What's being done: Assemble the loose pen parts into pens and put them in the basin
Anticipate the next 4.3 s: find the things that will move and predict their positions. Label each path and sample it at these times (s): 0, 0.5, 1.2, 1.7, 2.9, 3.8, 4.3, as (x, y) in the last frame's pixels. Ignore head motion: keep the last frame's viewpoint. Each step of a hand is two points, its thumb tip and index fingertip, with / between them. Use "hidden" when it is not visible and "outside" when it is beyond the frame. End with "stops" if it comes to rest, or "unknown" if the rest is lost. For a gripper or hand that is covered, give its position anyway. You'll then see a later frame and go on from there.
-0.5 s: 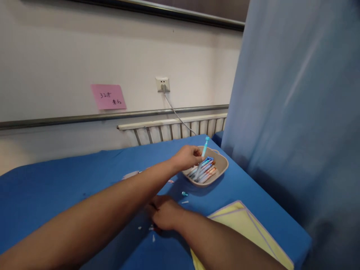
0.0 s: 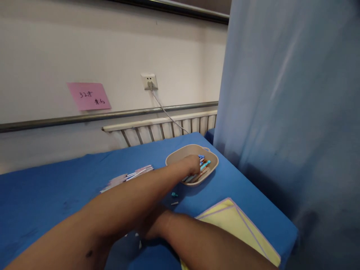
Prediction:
pale blue pen front barrel: (108, 213) (108, 213) (108, 213) hidden (100, 226) (90, 224) (96, 224)
white ink refill: hidden hidden hidden hidden hidden (139, 195) (129, 214)
teal patterned pen upper barrel: (128, 197) (128, 197) (128, 197) (128, 197) hidden (139, 214) (134, 214)
left hand: (201, 175)/(199, 172) (197, 169)/(194, 166) (127, 180)/(129, 174) (122, 204)/(132, 198) (104, 226)/(108, 224) (101, 218)/(108, 212) (104, 220)/(111, 215)

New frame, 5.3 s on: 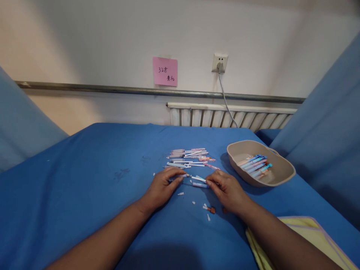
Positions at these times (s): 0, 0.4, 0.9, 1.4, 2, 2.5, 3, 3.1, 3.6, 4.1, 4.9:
pale blue pen front barrel: (179, 177) (191, 190) (193, 196) (188, 192) (186, 189) (186, 189) (179, 183) (178, 185) (180, 178) (189, 190) (180, 179)
white ink refill: (201, 180) (203, 185) (206, 187) (208, 183) (210, 178) (209, 180) (210, 177) (210, 177) (213, 176) stops
left hand: (184, 178)/(188, 175) (195, 191)/(201, 188) (198, 193)/(198, 189) (195, 193)/(194, 189) (191, 191)/(190, 187) (191, 190)/(192, 191) (181, 185)/(181, 185) (181, 184)/(181, 185) (185, 179)/(182, 178) (190, 195)/(195, 193) (192, 182)/(188, 183)
right hand: (209, 183)/(205, 186) (205, 186)/(201, 187) (202, 186)/(201, 189) (210, 178)/(209, 180) (213, 172)/(214, 174) (210, 174)/(210, 176) (212, 173)/(212, 174) (212, 173)/(212, 175) (216, 171)/(214, 171) stops

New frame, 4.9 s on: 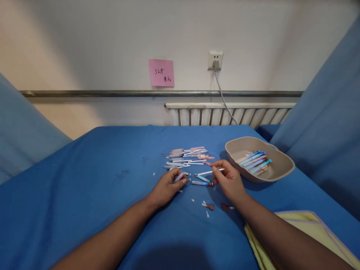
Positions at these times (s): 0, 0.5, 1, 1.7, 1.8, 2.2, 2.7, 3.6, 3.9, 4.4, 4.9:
pale blue pen front barrel: (178, 178) (177, 178) (177, 179) (179, 178) (180, 178) (180, 183) (191, 193) (181, 178) (181, 177) (183, 181) (183, 185)
white ink refill: (210, 173) (209, 175) (203, 179) (205, 175) (205, 175) (203, 179) (197, 188) (187, 169) (187, 170) (191, 174) (192, 179)
blue patterned pen upper barrel: (200, 183) (200, 183) (200, 183) (200, 183) (200, 183) (200, 183) (200, 180) (201, 173) (206, 166) (205, 172) (203, 174)
left hand: (190, 180)/(186, 181) (189, 181)/(187, 180) (190, 182)/(187, 180) (184, 178)/(189, 177) (184, 179)/(190, 176) (187, 185)/(193, 181) (197, 194)/(200, 200) (187, 179)/(188, 176) (188, 179)/(188, 177) (188, 182)/(191, 180) (189, 186)/(192, 186)
right hand: (212, 167)/(212, 167) (210, 170)/(210, 169) (201, 178)/(203, 181) (207, 173)/(206, 176) (206, 173)/(206, 176) (203, 176)/(203, 180) (199, 195)/(194, 170) (203, 179)/(200, 177) (207, 171)/(205, 169) (210, 168)/(206, 170) (209, 170)/(208, 173)

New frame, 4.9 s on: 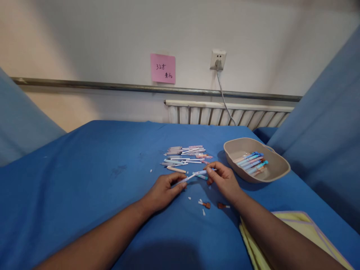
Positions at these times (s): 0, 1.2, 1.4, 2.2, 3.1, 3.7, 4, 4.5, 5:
pale blue pen front barrel: (180, 182) (182, 184) (179, 180) (178, 179) (179, 181) (181, 182) (181, 182) (183, 188) (185, 189)
blue patterned pen upper barrel: (201, 173) (197, 179) (194, 175) (193, 174) (194, 177) (195, 178) (194, 178) (196, 185) (193, 188)
left hand: (187, 184)/(190, 184) (189, 183)/(191, 188) (186, 180)/(190, 183) (185, 179)/(188, 180) (186, 182)/(189, 184) (188, 182)/(185, 189) (188, 182)/(185, 189) (190, 192)/(193, 182) (188, 193)/(192, 188)
right hand: (207, 169)/(206, 171) (200, 181)/(199, 176) (203, 173)/(204, 174) (206, 168)/(207, 170) (202, 173)/(204, 176) (203, 174)/(205, 177) (202, 175)/(201, 171) (197, 189)/(193, 187) (196, 189)/(194, 191)

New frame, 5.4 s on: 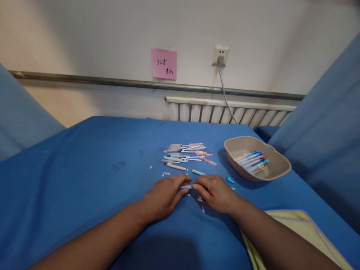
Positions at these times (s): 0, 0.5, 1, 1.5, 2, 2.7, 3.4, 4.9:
pale blue pen front barrel: (183, 187) (183, 188) (183, 179) (182, 174) (185, 179) (186, 181) (186, 183) (190, 183)
blue patterned pen upper barrel: (191, 187) (196, 187) (196, 174) (192, 167) (196, 173) (196, 174) (196, 176) (201, 173)
left hand: (189, 191)/(192, 184) (189, 191)/(193, 185) (187, 179)/(192, 179) (184, 174)/(188, 172) (188, 178)/(187, 188) (190, 180)/(189, 188) (190, 181)/(191, 188) (194, 187)/(195, 188)
right hand: (194, 188)/(196, 192) (193, 190)/(194, 190) (214, 159)/(208, 165) (212, 182)/(208, 183) (210, 164)/(209, 164) (207, 168)/(205, 164) (199, 179)/(199, 170) (194, 183)/(196, 180)

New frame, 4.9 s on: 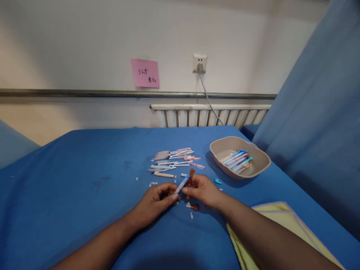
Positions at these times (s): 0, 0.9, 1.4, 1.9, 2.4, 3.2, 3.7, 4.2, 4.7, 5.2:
pale blue pen front barrel: (177, 192) (236, 153) hidden hidden hidden hidden hidden hidden hidden hidden
blue patterned pen upper barrel: (185, 181) (250, 146) (245, 152) (251, 156) hidden hidden hidden hidden hidden hidden
brown pen cap: (192, 173) (262, 141) (255, 149) (260, 152) hidden hidden hidden hidden hidden hidden
peach pen front barrel: (165, 175) (165, 175) (165, 175) (165, 175) (165, 175) (163, 185) (158, 179) (159, 183) (145, 180) (152, 185)
left hand: (180, 196)/(182, 196) (241, 154)/(237, 154) (237, 159)/(234, 157) (198, 163)/(197, 162) (158, 179)/(161, 176) (166, 185)/(167, 185) (161, 178)/(163, 179) (163, 178)/(164, 186) (150, 173)/(151, 174) (158, 177)/(159, 179)
right hand: (180, 192)/(182, 189) (182, 184)/(179, 182) unknown

